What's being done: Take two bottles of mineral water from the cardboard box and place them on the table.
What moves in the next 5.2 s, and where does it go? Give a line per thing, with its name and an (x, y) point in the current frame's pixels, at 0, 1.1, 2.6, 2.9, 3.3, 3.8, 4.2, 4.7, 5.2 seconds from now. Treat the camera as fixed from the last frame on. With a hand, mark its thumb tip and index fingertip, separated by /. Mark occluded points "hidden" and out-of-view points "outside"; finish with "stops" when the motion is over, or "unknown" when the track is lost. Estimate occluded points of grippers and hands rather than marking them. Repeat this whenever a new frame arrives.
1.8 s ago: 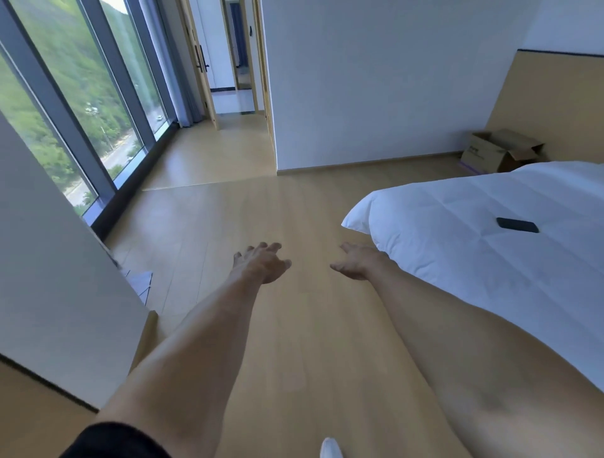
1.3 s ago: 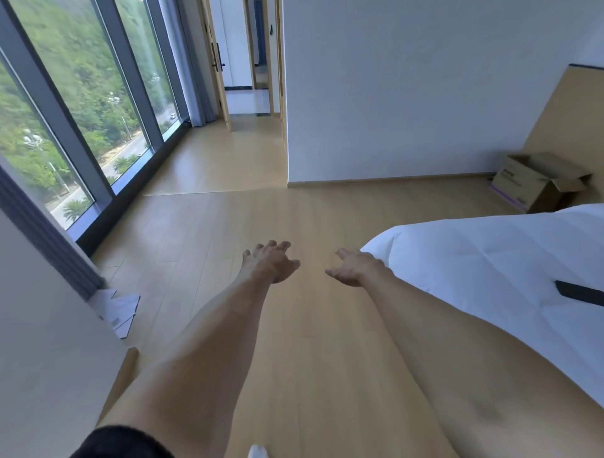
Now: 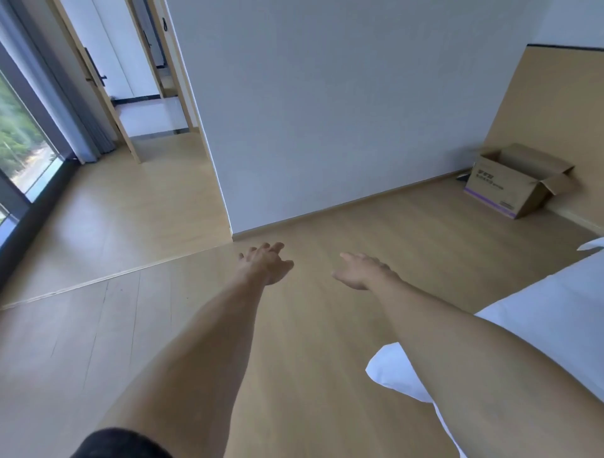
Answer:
left hand: (289, 261)/(281, 244) (381, 144)/(384, 138) (493, 107)/(493, 106) (506, 108)/(509, 107) (526, 105)/(526, 105) (534, 111)/(534, 112) (529, 123)/(529, 125) (521, 142)/(519, 144) (505, 159)/(504, 160)
right hand: (333, 271)/(343, 254) (397, 150)/(412, 149) (510, 108)/(517, 110) (523, 109)/(531, 111) (542, 108)/(548, 110) (547, 115)/(553, 118) (541, 125)/(547, 130) (531, 148)/(536, 153) (517, 164)/(521, 168)

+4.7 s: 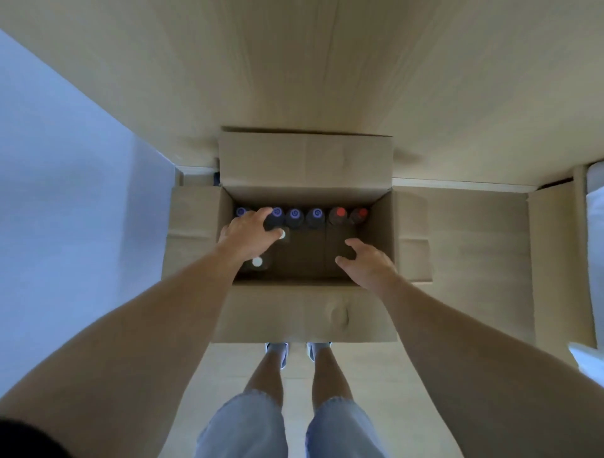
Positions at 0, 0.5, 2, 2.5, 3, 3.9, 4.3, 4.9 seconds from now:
clear water bottle with white cap and red-white label: (260, 262) hidden (267, 257) (298, 245) (302, 244) (305, 197) (345, 199) (512, 185)
clear water bottle with white cap and red-white label: (282, 234) (282, 234) (292, 243) (321, 245) (321, 244) (339, 201) (386, 212) (558, 269)
left hand: (282, 228)/(269, 208) (273, 245)/(263, 227) (264, 260)/(268, 252) (295, 251)/(299, 236) (300, 253)/(299, 233) (314, 169)/(308, 169) (386, 138)/(354, 153) outside/(532, 123)
right hand: (336, 255)/(346, 239) (310, 249)/(318, 235) (297, 246)/(294, 230) (322, 251)/(323, 232) (318, 252)/(322, 234) (337, 182)/(336, 170) (403, 169)/(390, 160) outside/(602, 204)

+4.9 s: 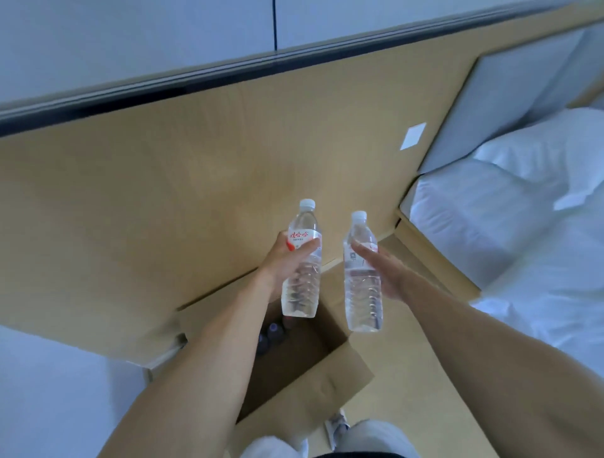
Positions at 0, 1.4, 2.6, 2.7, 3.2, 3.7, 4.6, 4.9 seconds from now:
clear water bottle with white cap and red-white label: (303, 262) outside hidden hidden hidden hidden hidden hidden
left hand: (319, 240)/(304, 239) outside unknown

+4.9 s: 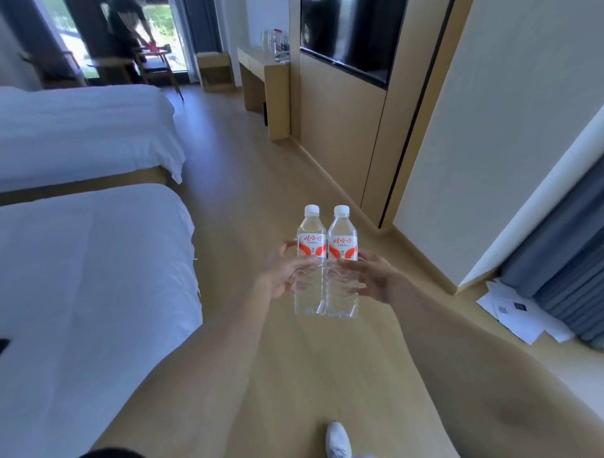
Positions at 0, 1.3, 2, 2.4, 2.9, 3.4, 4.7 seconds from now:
clear water bottle with white cap and red-white label: (311, 262) (237, 148) (232, 117) (224, 109) (210, 88) (210, 80) (203, 62)
clear water bottle with white cap and red-white label: (342, 263) (254, 147) (246, 119) (236, 108) (221, 88) (220, 80) (211, 61)
left hand: (319, 263)/(304, 247) (242, 144)/(235, 143) (235, 113)/(229, 112) (227, 105)/(222, 105) (212, 85)/(209, 85) (211, 76)/(208, 77) (204, 60)/(204, 61)
right hand: (335, 263)/(336, 259) (249, 145)/(252, 149) (242, 116)/(245, 121) (232, 106)/(235, 109) (218, 86)/(221, 89) (217, 78)/(218, 81) (208, 60)/(210, 62)

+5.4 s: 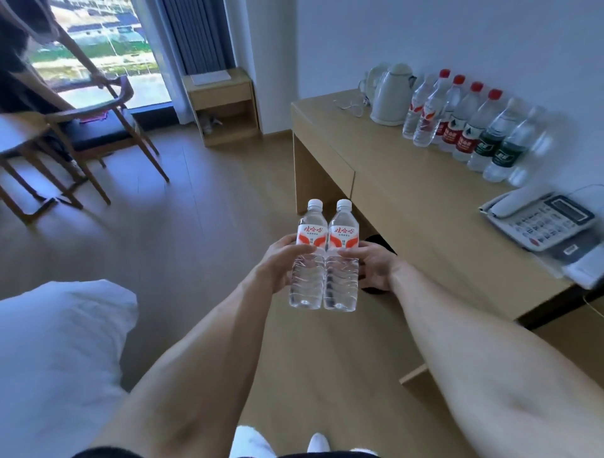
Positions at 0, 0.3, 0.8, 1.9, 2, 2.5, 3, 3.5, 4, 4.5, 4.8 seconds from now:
clear water bottle with white cap and red-white label: (309, 256) (334, 209) (362, 150) (425, 110) (426, 113) (425, 102) (425, 98) (435, 98) (442, 95) stops
clear water bottle with white cap and red-white label: (343, 257) (362, 216) (383, 171) (442, 126) (442, 128) (439, 112) (438, 107) (446, 106) (455, 99) stops
left hand: (317, 250)/(310, 240) (342, 209)/(342, 205) (371, 161)/(376, 157) (417, 133)/(433, 119) (417, 134)/(435, 120) (426, 122)/(447, 100) (438, 112)/(453, 98) (449, 109)/(464, 97) (458, 102)/(473, 93) (463, 98)/(472, 91) (462, 97)/(472, 91)
right hand: (335, 254)/(336, 249) (356, 213)/(358, 213) (382, 173)/(390, 179) (430, 145)/(457, 133) (431, 146)/(461, 135) (440, 129)/(463, 112) (449, 122)/(459, 108) (459, 116)/(470, 108) (470, 108)/(481, 100) (473, 106)/(484, 100) (474, 105)/(485, 99)

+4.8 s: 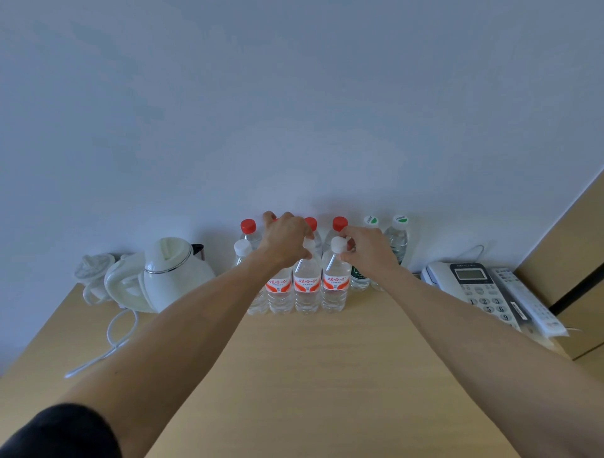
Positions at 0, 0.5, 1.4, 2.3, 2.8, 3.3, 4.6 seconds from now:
left hand: (310, 251)/(309, 234) (312, 255)/(309, 233) (307, 249)/(302, 239) (367, 201)/(355, 186) (538, 292)/(523, 270) outside unknown
right hand: (339, 254)/(341, 239) (342, 256)/(341, 234) (341, 249)/(341, 233) (410, 214)/(413, 208) outside unknown

